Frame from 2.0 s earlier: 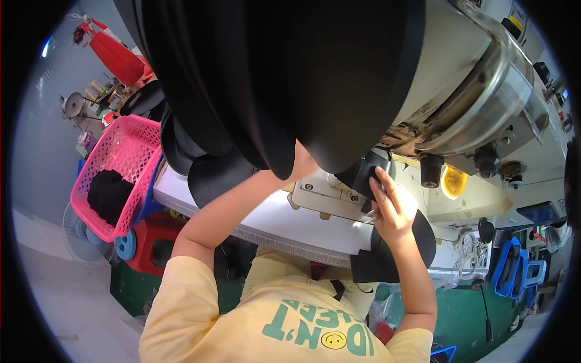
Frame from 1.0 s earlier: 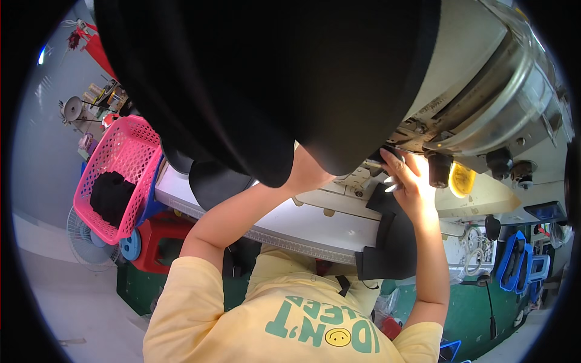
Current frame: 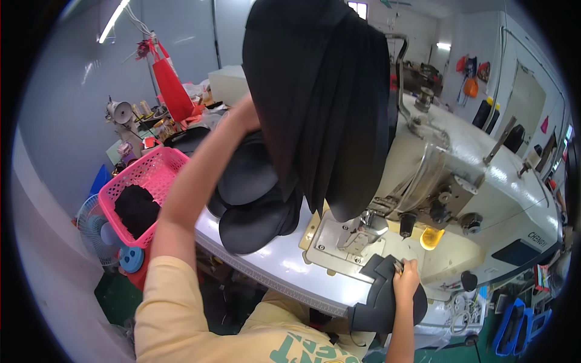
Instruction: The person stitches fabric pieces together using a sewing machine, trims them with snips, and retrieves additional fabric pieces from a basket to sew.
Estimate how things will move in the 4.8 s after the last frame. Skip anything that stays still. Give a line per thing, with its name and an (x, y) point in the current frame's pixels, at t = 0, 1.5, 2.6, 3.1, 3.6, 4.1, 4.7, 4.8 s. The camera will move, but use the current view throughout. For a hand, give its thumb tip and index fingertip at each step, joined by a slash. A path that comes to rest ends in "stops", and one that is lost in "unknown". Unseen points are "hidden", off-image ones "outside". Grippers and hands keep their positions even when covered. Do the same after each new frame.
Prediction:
thread snips: (399, 268) (413, 269) (414, 271) stops
left hand: (276, 93)/(284, 90) (146, 207)/(134, 185) (135, 201)/(138, 182) (137, 212)/(146, 200) (141, 202)/(136, 177) (136, 218)/(149, 197) (142, 201)/(147, 192) (142, 202)/(147, 194)
right hand: (398, 270)/(402, 262) (413, 267)/(415, 264) (417, 274)/(417, 265) stops

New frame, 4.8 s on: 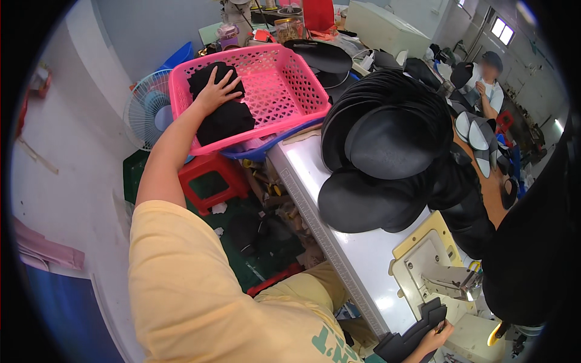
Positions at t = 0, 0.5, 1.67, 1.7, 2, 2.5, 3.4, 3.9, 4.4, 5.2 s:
thread snips: (439, 327) (439, 328) (440, 324) (440, 325) (439, 325) (435, 322) (429, 329) (438, 340) (449, 354) (468, 309)
stack of small black fabric pieces: (216, 83) (216, 85) (223, 67) (223, 65) (284, 65) (404, 283) (426, 297) stops
curved black fabric panel: hidden hidden hidden hidden hidden hidden (442, 349) (442, 349) (435, 348) (450, 328)
left hand: (226, 98)/(238, 92) (228, 99)/(233, 92) (214, 71)/(219, 52) (215, 69)/(219, 49) (265, 78)/(284, 43) (369, 272)/(392, 278) (430, 324)/(442, 318) (411, 334)/(421, 327) (385, 272)/(404, 260) (437, 277)/(437, 269)

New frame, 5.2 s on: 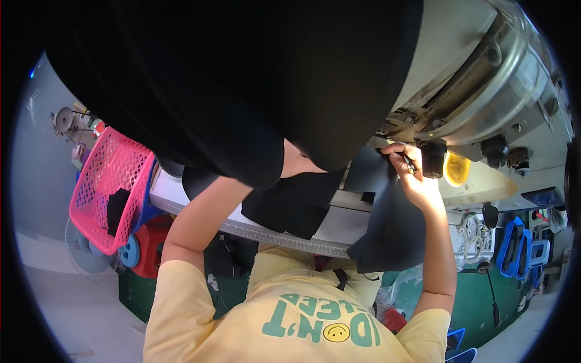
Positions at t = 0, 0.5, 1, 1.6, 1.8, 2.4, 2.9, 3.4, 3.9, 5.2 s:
thread snips: (408, 162) (414, 162) (414, 158) (368, 198) (374, 202) (390, 168) (355, 208) (364, 210) (374, 176) (372, 204)
curved black fabric panel: (389, 204) (378, 175) (377, 174) (374, 164) (378, 159) (382, 165) (401, 171) (407, 169) (362, 171) (365, 165)
small black fabric piece: (313, 186) (330, 184) (333, 181) (344, 174) (351, 174) hidden hidden hidden (331, 182) hidden
left hand: (329, 167)/(328, 160) (338, 150)/(341, 144) (340, 148)/(341, 142) (342, 187)/(340, 152) (336, 175)/(342, 167) (334, 152)/(340, 144) (306, 151)/(341, 142) (312, 162)/(318, 151) (327, 169)/(326, 160) (344, 154)/(336, 147)
right hand: (393, 159)/(386, 153) (392, 161)/(390, 157) (390, 157)/(392, 152) (371, 180)/(374, 160) (379, 182)/(374, 166) (387, 160)/(377, 139) (364, 202)/(356, 175) (377, 204)/(378, 199) (372, 171)/(371, 158) (379, 187)/(371, 161)

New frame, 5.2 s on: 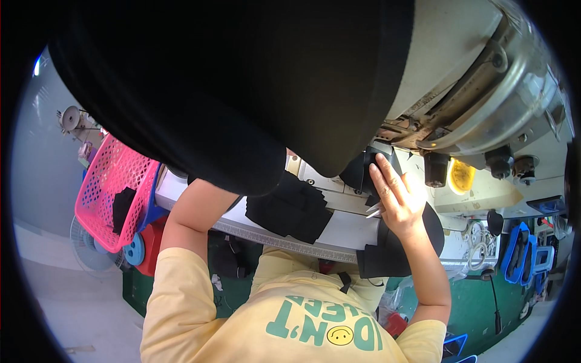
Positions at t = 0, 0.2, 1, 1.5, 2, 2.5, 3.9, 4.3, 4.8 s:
thread snips: (375, 210) (374, 209) (384, 220) (386, 209) (402, 175) (415, 202) (407, 191) stops
bundle of sewn black oval panels: (241, 86) (241, 86) (241, 86) (241, 86) (241, 86) (241, 86) hidden (85, 129) (147, 50)
curved black fabric panel: (368, 171) (367, 171) (377, 168) (377, 164) (389, 162) (398, 160) hidden hidden hidden
left hand: (347, 159)/(339, 152) (344, 162)/(337, 153) (348, 183)/(349, 164) (346, 172)/(350, 165) (337, 147)/(340, 143) (304, 117)/(307, 116) unknown
right hand: (382, 192)/(374, 166) (381, 191)/(373, 165) (384, 202)/(378, 181) (387, 195)/(377, 172) (397, 170)/(392, 150) (409, 198)/(413, 193) (407, 192)/(410, 184) stops

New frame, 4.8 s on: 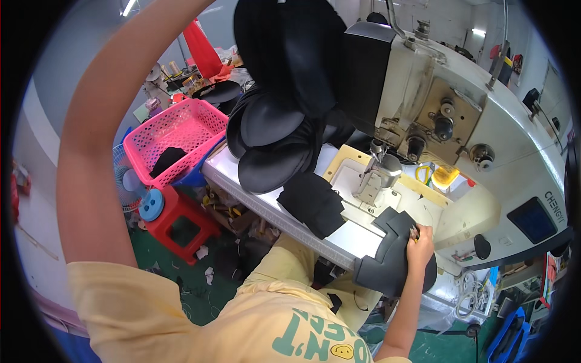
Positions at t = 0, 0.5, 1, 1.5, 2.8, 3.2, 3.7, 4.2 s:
thread snips: (414, 234) (419, 241) stops
bundle of sewn black oval panels: (290, 50) (243, 122) (266, 110) (265, 107) (278, 96) (275, 87) (281, 100) (282, 98)
left hand: outside (252, 101)/(274, 98) (264, 104)/(281, 98) (265, 97)/(276, 92) (275, 72)/(280, 66) (261, 68)/(266, 57) (276, 88)/(284, 68) (311, 194)/(319, 179)
right hand: (414, 232)/(418, 227) (419, 238)/(423, 232) (421, 244)/(424, 234) stops

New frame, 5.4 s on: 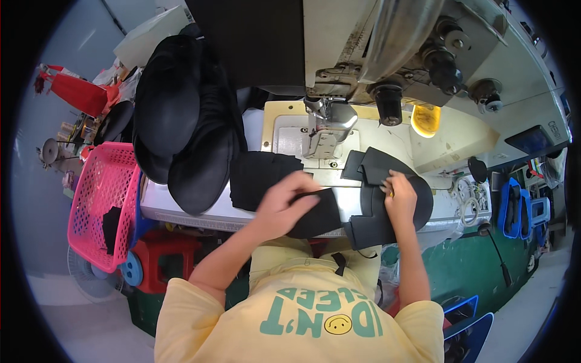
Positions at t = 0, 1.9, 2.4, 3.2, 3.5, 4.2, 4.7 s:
thread snips: (389, 189) (387, 133) (391, 131) (355, 171) (356, 175) (365, 138) (342, 186)
curved black fabric panel: (398, 181) (355, 149) (357, 148) (356, 133) (357, 130) (355, 148) (374, 136)
small black fabric piece: (316, 214) (306, 150) (307, 149) (321, 137) (321, 133) (314, 126) (310, 121)
left hand: (317, 194)/(319, 189) (328, 127)/(329, 125) (327, 126)/(332, 121) (319, 153)/(322, 139) (318, 154)/(322, 149) (321, 131)/(323, 121) (293, 146)/(304, 132)
right hand: (390, 187)/(392, 180) (368, 134)/(362, 130) (369, 133)/(364, 129) (352, 152)/(350, 131) (359, 152)/(351, 138) (365, 135)/(351, 113) (347, 179)/(346, 168)

